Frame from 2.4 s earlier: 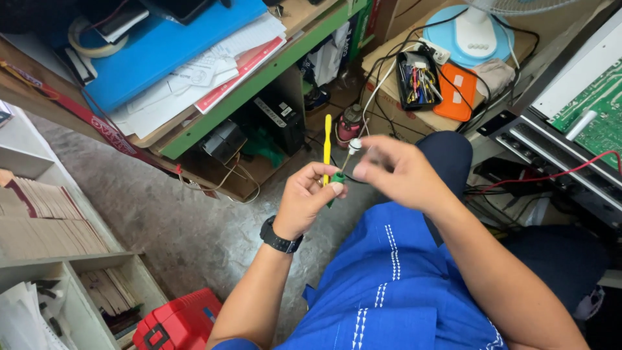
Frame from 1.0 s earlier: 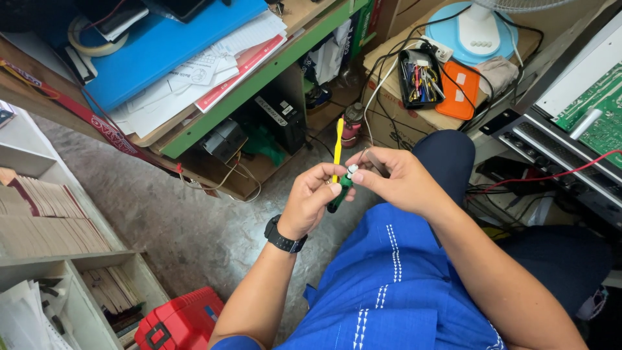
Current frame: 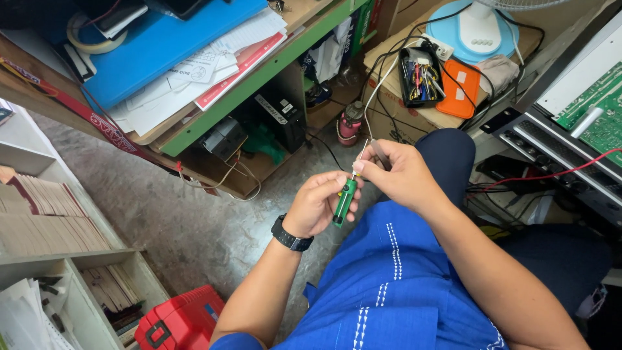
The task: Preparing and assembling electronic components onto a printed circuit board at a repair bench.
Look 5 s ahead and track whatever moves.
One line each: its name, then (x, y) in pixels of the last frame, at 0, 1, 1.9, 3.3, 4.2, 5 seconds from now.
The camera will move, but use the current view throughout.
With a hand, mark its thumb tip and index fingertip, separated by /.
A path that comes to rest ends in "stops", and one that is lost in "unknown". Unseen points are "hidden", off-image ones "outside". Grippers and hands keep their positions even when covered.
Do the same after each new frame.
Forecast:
green desoldering pump plunger: (348, 192) (352, 190) (349, 186) (347, 180) (350, 181) (356, 179)
yellow toothbrush: (341, 193) hidden (360, 165) (356, 163) (363, 149) (365, 149)
metal tweezers: (380, 155) (374, 157) (385, 133) hidden hidden hidden
left hand: (346, 178)/(362, 180) (350, 174)/(359, 178) (348, 172)/(358, 175) (353, 184)/(359, 174) (355, 181)/(362, 171) (360, 184)/(365, 172)
right hand: (356, 165)/(360, 163) (353, 163)/(351, 162) (370, 148)/(370, 146) (375, 140)/(372, 147) (357, 153)/(360, 163) (364, 158)/(373, 168)

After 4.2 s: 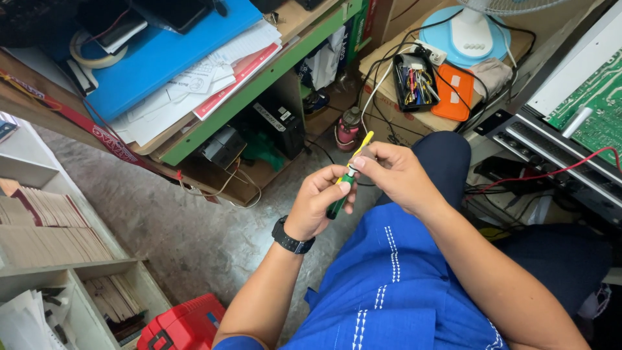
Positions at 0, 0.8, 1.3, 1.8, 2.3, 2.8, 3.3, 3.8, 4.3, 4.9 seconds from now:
green desoldering pump plunger: (345, 185) (351, 183) (345, 189) (340, 181) (346, 180) (334, 178) (325, 174) (325, 173) (327, 172) (336, 177)
yellow toothbrush: (357, 154) (359, 154) (365, 154) (328, 138) (334, 140) (312, 141) (327, 139) (334, 132) (338, 135) (353, 138)
metal tweezers: hidden hidden hidden (378, 175) (406, 146) (365, 171) (382, 155) (364, 172) (364, 169) (370, 163)
left hand: (350, 185)/(357, 175) (355, 188)/(360, 176) (343, 187)/(354, 184) (343, 183)/(344, 172) (347, 181)/(347, 172) (343, 181)/(336, 169) (327, 176)/(336, 168) (327, 171)/(339, 162) (329, 171)/(342, 167) (330, 173)/(348, 170)
right hand: (351, 157)/(354, 167) (358, 162)/(367, 171) (376, 152)/(382, 169) (349, 181)/(346, 171) (375, 153)/(370, 157) (350, 172)/(346, 166) (377, 156)/(367, 151) (346, 175)/(347, 165) (345, 171)/(345, 164) (351, 167)/(351, 159)

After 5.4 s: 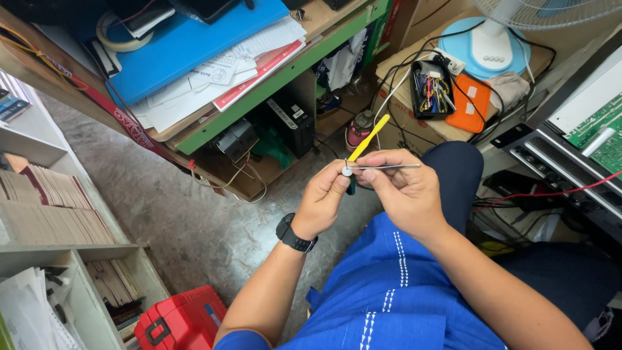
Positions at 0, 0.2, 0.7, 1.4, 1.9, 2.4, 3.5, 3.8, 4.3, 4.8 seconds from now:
green desoldering pump plunger: (348, 176) (347, 174) (343, 173) (346, 173) (345, 171) (339, 174) stops
yellow toothbrush: (366, 141) (363, 141) (353, 137) (345, 134) (343, 137) (332, 145) (335, 140) (328, 141) stops
metal tweezers: (386, 167) (386, 169) (383, 174) (387, 168) (390, 162) (386, 158) (378, 179) (377, 168) (375, 174) (373, 180)
left hand: (347, 172)/(362, 170) (346, 173)/(360, 169) (343, 172)/(356, 168) (344, 172)/(353, 162) (350, 172)/(343, 166) (354, 175)/(341, 167) (350, 177)/(348, 163) (345, 175)/(339, 164) stops
right hand: (366, 170)/(367, 161) (363, 173)/(364, 165) (363, 176)/(363, 171) (365, 172)/(366, 166) (368, 165)/(370, 158) (370, 157)/(371, 151) (357, 178)/(359, 172) (356, 171)/(357, 165) (354, 177)/(357, 168) (351, 176)/(354, 170)

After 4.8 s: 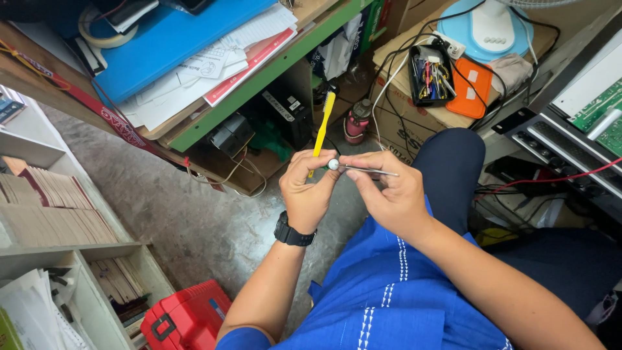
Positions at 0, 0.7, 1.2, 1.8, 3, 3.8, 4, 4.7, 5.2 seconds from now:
green desoldering pump plunger: (333, 165) (337, 165) (340, 169) (343, 173) (330, 169) (329, 168) (326, 159) (323, 144) (330, 153)
yellow toothbrush: (322, 133) (339, 140) (346, 137) (366, 145) (349, 164) (348, 160) (346, 150) (343, 140) (351, 140)
metal tweezers: (370, 171) (378, 161) (377, 160) (373, 160) (376, 164) (366, 158) hidden hidden hidden
left hand: (344, 163)/(333, 159) (346, 170)/(345, 158) (347, 170)/(352, 161) (345, 174)/(355, 170) (325, 163)/(339, 155) (336, 169)/(340, 154) (335, 161)/(337, 146) (320, 139)/(333, 132) (322, 143)/(335, 128)
right hand: (348, 168)/(351, 162) (352, 165)/(355, 156) (356, 164)/(357, 156) (365, 149)/(354, 136) (356, 162)/(356, 170) (353, 158)/(354, 166) (351, 147)/(353, 156) (349, 137)/(343, 139) (355, 139)/(351, 144)

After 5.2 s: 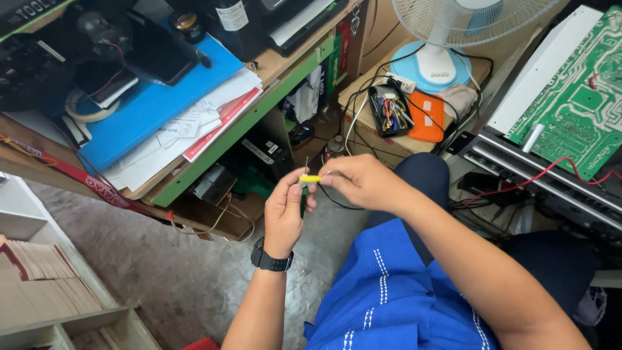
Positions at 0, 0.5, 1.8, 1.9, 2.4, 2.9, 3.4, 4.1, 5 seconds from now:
green desoldering pump plunger: (304, 192) (309, 202) (307, 192) (321, 190) (318, 202) (307, 209) (305, 204) (335, 188) (368, 126)
yellow toothbrush: (319, 179) (336, 177) (329, 174) (326, 172) (334, 186) (352, 171) (350, 183) (392, 163) (377, 113)
metal tweezers: hidden hidden hidden hidden hidden hidden (368, 179) (414, 147) (405, 121)
left hand: (295, 184)/(306, 169) (300, 189)/(308, 184) (301, 186)/(313, 176) (316, 188)/(328, 183) (311, 192)/(328, 188) (301, 195)/(325, 187) (306, 185)/(319, 185) (337, 156)/(346, 148) (384, 126)/(374, 120)
right hand: (322, 178)/(320, 183) (341, 173)/(333, 176) (334, 172)/(338, 180) (333, 171)/(334, 178) (338, 181)/(335, 188) (358, 172)/(354, 174) (354, 182)/(347, 185) (396, 152)/(387, 148) (405, 122)/(401, 115)

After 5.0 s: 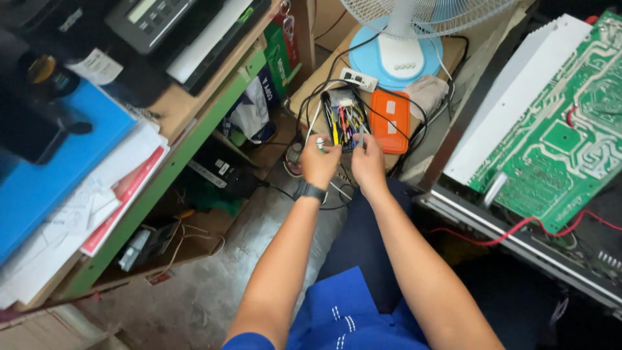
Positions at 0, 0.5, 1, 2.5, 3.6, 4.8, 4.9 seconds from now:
green desoldering pump plunger: (321, 147) (320, 149) (320, 166) (519, 205) (478, 181) (478, 195) (477, 193)
metal tweezers: (361, 141) (360, 123) hidden hidden hidden hidden hidden
silver desoldering pump barrel: (495, 189) (495, 189) (495, 189) (592, 192) (555, 191) (565, 198) (563, 198)
left hand: (338, 146)/(327, 138) (336, 142)/(334, 140) (346, 175)/(358, 163) (574, 229)/(575, 201) (522, 171)/(521, 168) (528, 200)/(520, 187) (527, 200)/(518, 187)
right hand: (361, 143)/(356, 133) (352, 124)/(360, 112) (410, 125)/(377, 88) outside/(616, 167) (556, 210)/(591, 196) (576, 213)/(600, 190) (575, 214)/(600, 191)

